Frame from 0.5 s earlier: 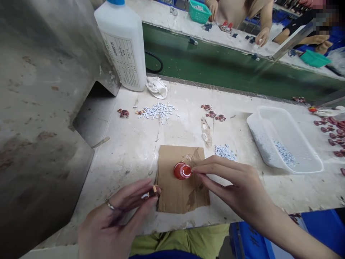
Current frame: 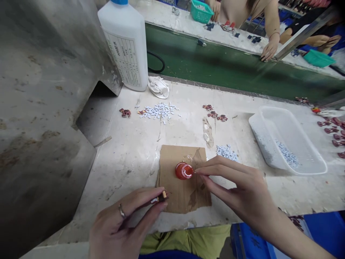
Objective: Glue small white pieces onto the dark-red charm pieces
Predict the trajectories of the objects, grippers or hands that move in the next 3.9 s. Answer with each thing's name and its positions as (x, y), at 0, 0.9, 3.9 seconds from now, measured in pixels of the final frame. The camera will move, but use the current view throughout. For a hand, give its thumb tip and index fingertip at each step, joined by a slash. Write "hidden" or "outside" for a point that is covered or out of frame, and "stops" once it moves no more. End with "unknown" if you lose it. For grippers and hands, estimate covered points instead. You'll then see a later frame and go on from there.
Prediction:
dark-red charm: (160, 198) (176, 205) (219, 107)
left hand: (161, 200)/(163, 192) (171, 214)/(176, 209) unknown
right hand: (205, 177)/(196, 179) (195, 210)/(181, 207) (223, 142)/(222, 143)

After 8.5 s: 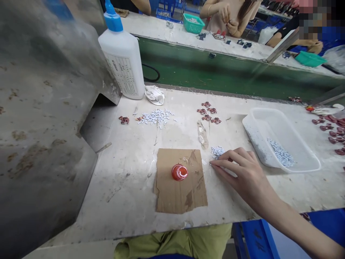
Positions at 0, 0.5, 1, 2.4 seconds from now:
dark-red charm: hidden hidden (147, 197) (176, 205)
small white piece: (210, 163) (191, 170) (185, 172) hidden
right hand: (217, 164)/(212, 165) (198, 171)/(193, 172) (196, 175)/(187, 175) (200, 222)/(178, 211)

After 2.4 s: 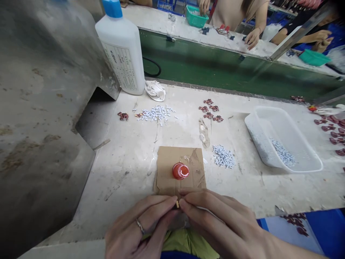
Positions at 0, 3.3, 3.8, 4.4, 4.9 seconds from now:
dark-red charm: (177, 204) (201, 100) stops
dark-red charm: hidden (144, 193) (148, 191) (155, 196) (173, 202)
small white piece: hidden (208, 169) (189, 171) (189, 171) (181, 199)
left hand: (167, 207)/(176, 206) (137, 205)/(138, 196) (144, 195)/(147, 188) (155, 198)/(153, 188) (170, 205)/(172, 199)
right hand: (202, 224)/(179, 211) (215, 169)/(210, 171) (197, 172)/(190, 175) (200, 174)/(193, 176) (187, 201)/(186, 210)

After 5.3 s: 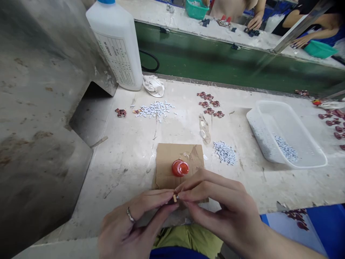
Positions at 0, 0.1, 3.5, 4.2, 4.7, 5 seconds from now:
dark-red charm: (174, 199) (172, 197) (216, 94) stops
dark-red charm: hidden hidden hidden hidden (143, 214) (160, 204)
small white piece: hidden hidden (212, 165) (192, 170) (187, 170) (191, 170)
right hand: (186, 199)/(180, 208) (185, 197)/(178, 205) (219, 167)/(213, 167) (199, 170)/(194, 173) (197, 171)/(188, 173) (200, 174)/(193, 176)

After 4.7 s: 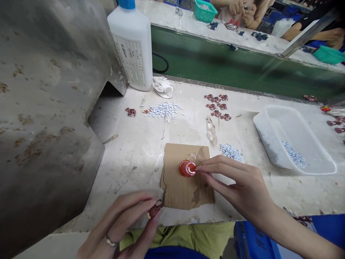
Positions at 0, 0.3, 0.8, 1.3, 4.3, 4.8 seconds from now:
dark-red charm: (155, 210) (170, 202) (180, 206) (180, 203) (230, 101) (230, 101)
small white piece: (196, 170) (200, 170) (194, 198) hidden hidden hidden
left hand: (153, 208)/(157, 201) (163, 203)/(175, 195) (179, 206)/(190, 200) (180, 206)/(187, 201) unknown
right hand: (206, 172)/(198, 173) (209, 174)/(203, 176) (199, 203)/(200, 209) (197, 204)/(192, 207) (234, 177)/(229, 177) (230, 176)/(227, 178)

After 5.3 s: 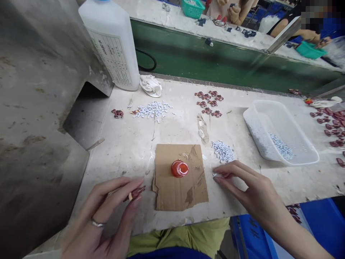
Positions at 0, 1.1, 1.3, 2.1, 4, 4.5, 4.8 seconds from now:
dark-red charm: (135, 194) (159, 198) (162, 198) (174, 202) (190, 96) stops
small white piece: (215, 175) (186, 170) (187, 169) (183, 200) hidden hidden hidden
left hand: (133, 197)/(141, 186) (156, 202)/(163, 191) (158, 203)/(166, 193) (171, 209)/(179, 200) unknown
right hand: (219, 176)/(217, 176) (196, 171)/(185, 174) (197, 169)/(187, 172) (189, 200)/(185, 208) (228, 167)/(221, 164) (224, 171)/(217, 171) (220, 171)/(214, 173)

